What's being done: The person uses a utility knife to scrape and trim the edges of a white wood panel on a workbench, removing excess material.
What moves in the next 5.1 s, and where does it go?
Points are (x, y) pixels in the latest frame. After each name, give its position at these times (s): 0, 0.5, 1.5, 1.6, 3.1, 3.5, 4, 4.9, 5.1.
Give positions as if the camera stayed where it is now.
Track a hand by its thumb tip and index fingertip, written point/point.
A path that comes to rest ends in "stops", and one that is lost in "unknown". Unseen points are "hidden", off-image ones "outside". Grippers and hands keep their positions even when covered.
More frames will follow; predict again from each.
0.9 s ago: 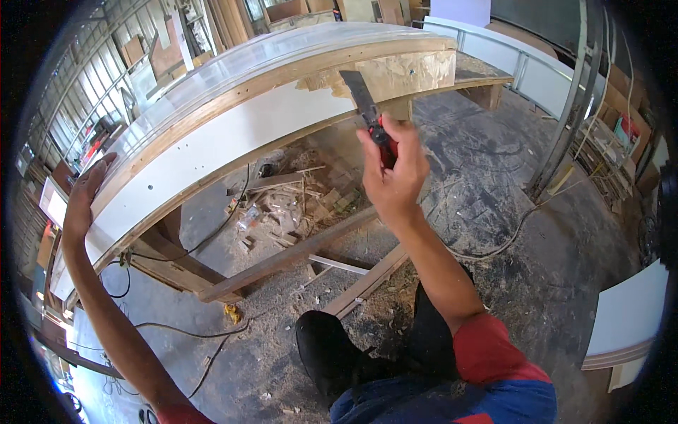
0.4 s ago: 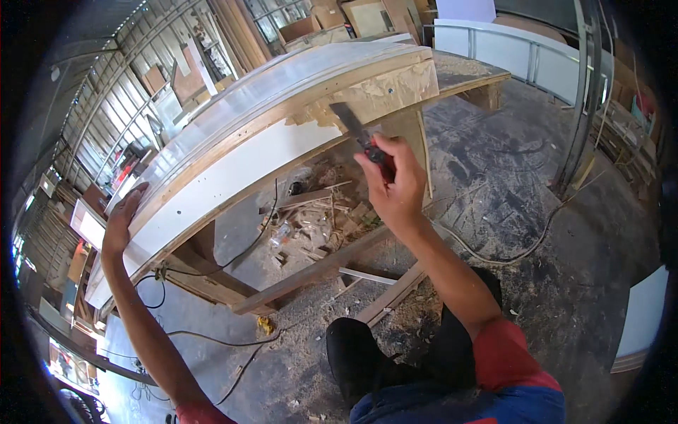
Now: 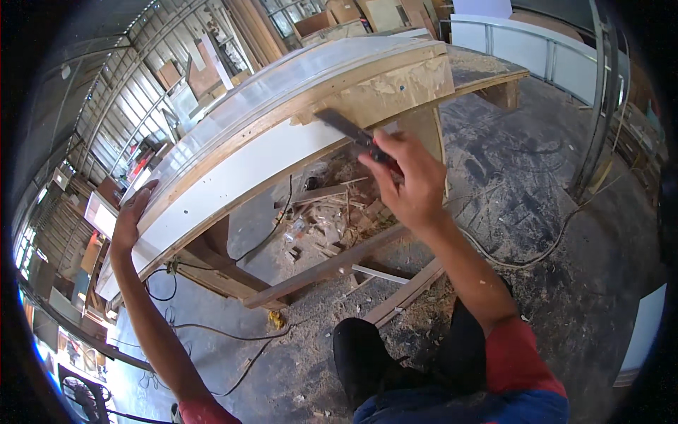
scraper knife with red and black handle: (358, 136) (367, 132) (338, 251) (347, 232) (369, 129) (370, 130) (384, 129) (408, 170) (371, 162)
left hand: (145, 191)/(155, 184) (144, 191)/(154, 183) (147, 189)/(156, 183) (146, 189)/(155, 182) (146, 187)/(156, 182) (144, 189)/(156, 184) (147, 186)/(159, 181) (137, 185)/(145, 189) (136, 186)/(142, 194)
right hand: (366, 157)/(379, 133) (377, 152)/(382, 125) (354, 250)/(352, 234) (358, 239)/(360, 221) (371, 151)/(380, 129) (383, 150)/(386, 127) (384, 149)/(396, 128) (393, 183)/(412, 167) (373, 180)/(389, 161)

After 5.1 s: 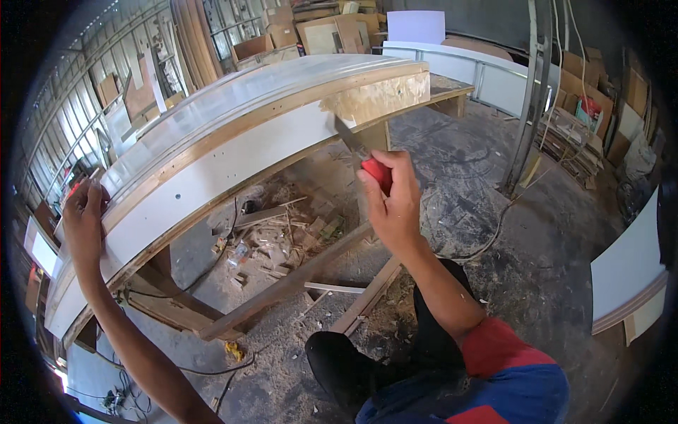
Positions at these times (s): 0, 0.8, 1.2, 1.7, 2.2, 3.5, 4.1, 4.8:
scraper knife with red and black handle: (362, 156) (362, 145) (341, 139) (339, 148) (319, 203) (339, 195) (319, 246) (301, 280)
left hand: (93, 184)/(97, 198) (87, 189)/(91, 205) (85, 191)/(85, 213) (84, 190)/(86, 213) (83, 190)/(83, 215) (83, 194)/(85, 217) (87, 193)/(88, 217) (89, 191)/(91, 217)
right hand: (364, 172)/(378, 155) (358, 158)/(351, 165) (339, 154)/(340, 164) (336, 167)/(343, 168) (322, 213)/(331, 208) (338, 211)/(343, 206) (331, 243)/(331, 231) (310, 291)/(311, 274)

